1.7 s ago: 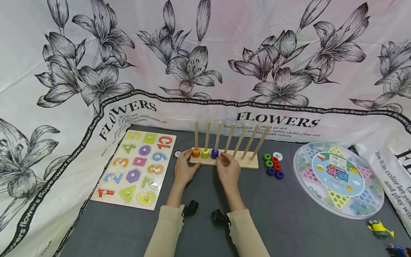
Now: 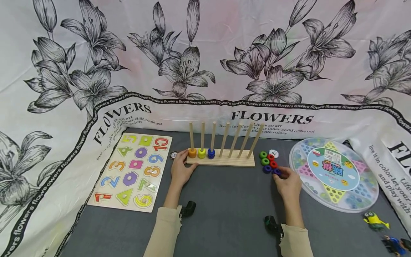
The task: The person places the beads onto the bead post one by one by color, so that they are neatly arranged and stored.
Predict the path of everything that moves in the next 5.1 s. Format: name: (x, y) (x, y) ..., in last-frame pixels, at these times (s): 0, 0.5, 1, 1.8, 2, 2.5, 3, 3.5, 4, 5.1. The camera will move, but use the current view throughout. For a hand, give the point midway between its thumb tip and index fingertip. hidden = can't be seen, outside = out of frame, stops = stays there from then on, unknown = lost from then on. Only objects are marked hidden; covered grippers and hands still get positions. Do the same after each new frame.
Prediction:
purple ring bead: (277, 171) (267, 147) (234, 122) (226, 124) (226, 125) (223, 143) (220, 155) stops
purple ring bead: (267, 169) (267, 169) (267, 169) (267, 169) (267, 169) (267, 169) (267, 169) (268, 169) (269, 168) (264, 144)
right hand: (279, 171) (269, 147) (237, 122) (230, 123) (230, 125) (226, 141) (224, 155) (252, 156) (272, 166) (266, 143)

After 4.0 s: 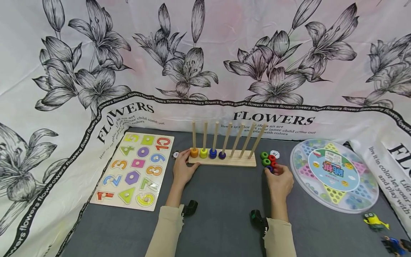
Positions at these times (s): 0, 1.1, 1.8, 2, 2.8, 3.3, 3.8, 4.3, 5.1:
purple ring bead: (270, 168) (266, 145) (230, 123) (229, 124) (224, 147) (223, 152) stops
right hand: (273, 166) (268, 143) (232, 121) (232, 123) (227, 148) (232, 157) (272, 160) (278, 164) (279, 162)

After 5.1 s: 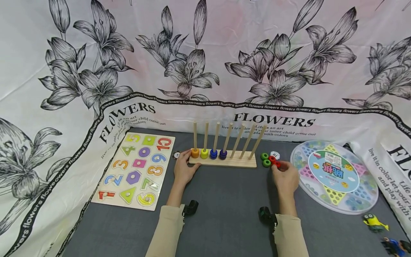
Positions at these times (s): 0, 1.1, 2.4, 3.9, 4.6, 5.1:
red ring bead: (277, 164) (247, 127) (233, 153) (232, 157) stops
right hand: (279, 163) (251, 126) (236, 152) (275, 157) stops

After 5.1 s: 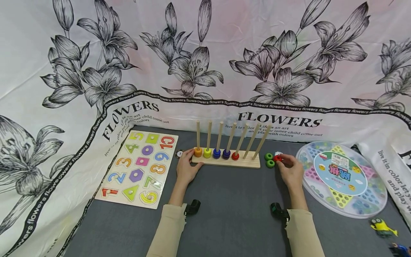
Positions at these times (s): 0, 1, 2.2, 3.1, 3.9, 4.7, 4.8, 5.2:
red ring bead: (278, 158) (274, 126) (247, 126) (236, 154) stops
green ring bead: (270, 163) (270, 163) (270, 163) (270, 163) hidden (275, 155) (278, 148) (278, 129)
right hand: (281, 157) (280, 125) (251, 126) (241, 154) (274, 157) (279, 154) (280, 147) (282, 127)

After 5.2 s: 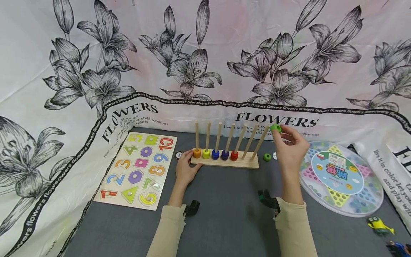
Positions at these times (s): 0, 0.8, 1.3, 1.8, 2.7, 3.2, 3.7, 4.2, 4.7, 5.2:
green ring bead: (275, 128) (258, 123) (253, 128) (247, 147) (242, 158) stops
green ring bead: (266, 157) (266, 157) (266, 157) (266, 157) (266, 157) (267, 156) (270, 145) (277, 130) (268, 125) (258, 124)
right hand: (279, 127) (261, 123) (257, 129) (251, 148) (268, 156) (270, 155) (274, 143) (280, 128) (272, 124) (262, 123)

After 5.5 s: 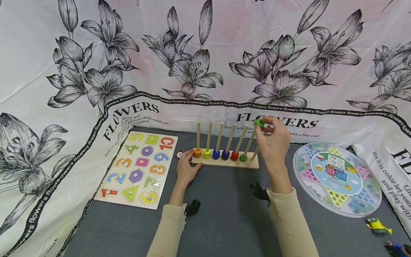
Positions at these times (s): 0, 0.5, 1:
green ring bead: (259, 123) (255, 127) (248, 147)
right hand: (263, 122) (259, 125) (253, 146)

